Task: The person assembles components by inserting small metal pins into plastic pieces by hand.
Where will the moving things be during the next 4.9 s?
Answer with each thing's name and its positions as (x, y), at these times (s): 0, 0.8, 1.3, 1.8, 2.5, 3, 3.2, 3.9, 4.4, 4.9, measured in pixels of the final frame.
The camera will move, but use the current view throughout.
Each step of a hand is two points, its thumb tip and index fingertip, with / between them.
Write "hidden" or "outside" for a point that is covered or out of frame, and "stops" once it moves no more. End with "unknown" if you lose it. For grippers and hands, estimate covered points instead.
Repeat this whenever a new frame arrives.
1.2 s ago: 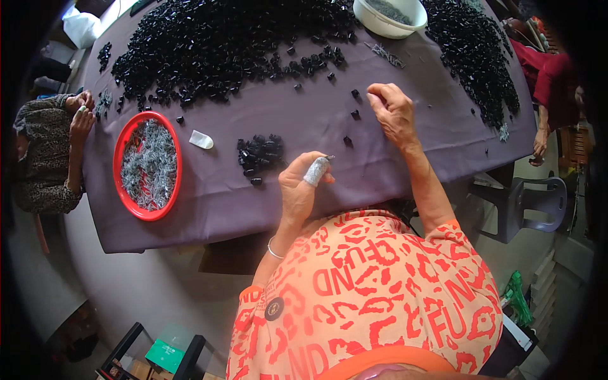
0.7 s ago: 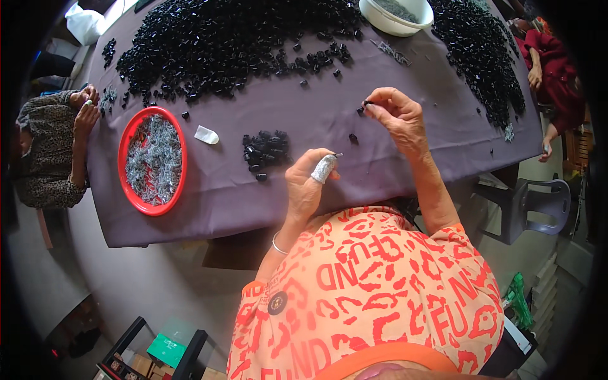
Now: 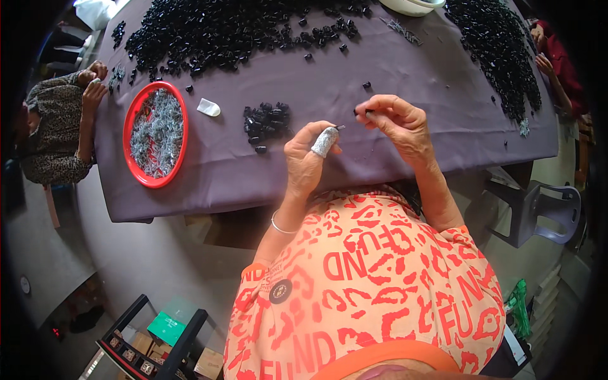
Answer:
small black plastic piece: (369, 112) (352, 129) (348, 132) (349, 133) hidden hidden hidden hidden hidden hidden
small black plastic piece: (367, 86) (367, 86) (367, 86) (367, 86) (367, 86) (367, 86) (367, 86) (367, 86) (363, 90) (358, 103)
small bunch of metal pins: (403, 31) (403, 31) (403, 31) (403, 31) (403, 31) (403, 31) (403, 31) (403, 31) (389, 47) (367, 93)
left hand: (332, 134)/(334, 128) (338, 137)/(338, 130) (340, 139)/(341, 131) (342, 142)/(344, 132) (347, 135)/(345, 133) (348, 135)/(348, 134) (348, 136)/(348, 135) (339, 145)/(339, 140) (279, 119)/(278, 112) (278, 121)/(275, 109)
right hand: (370, 116)/(364, 105) (357, 134)/(355, 123) (356, 137)/(352, 128) (356, 137)/(354, 129) (356, 138)/(348, 121) (358, 140)/(347, 122) (356, 144)/(346, 121) (335, 142)/(328, 117) (366, 79)/(366, 57) (392, 97)/(391, 86)

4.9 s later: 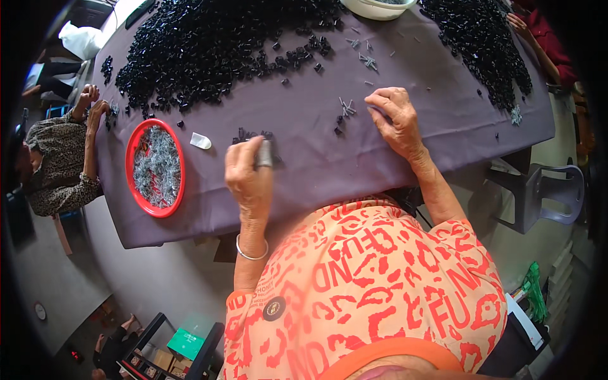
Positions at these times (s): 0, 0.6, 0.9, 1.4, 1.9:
small black plastic piece: (337, 131) (328, 140) (328, 139) (328, 139) (324, 137)
left hand: (264, 148)/(260, 138) (324, 149)/(319, 138) (310, 156)/(307, 144) (316, 155)/(312, 142) (321, 145)/(317, 137)
right hand: (372, 109)/(370, 99) (370, 99)/(368, 95) (358, 98)/(352, 93) (365, 107)/(360, 101) (366, 115)/(365, 111)

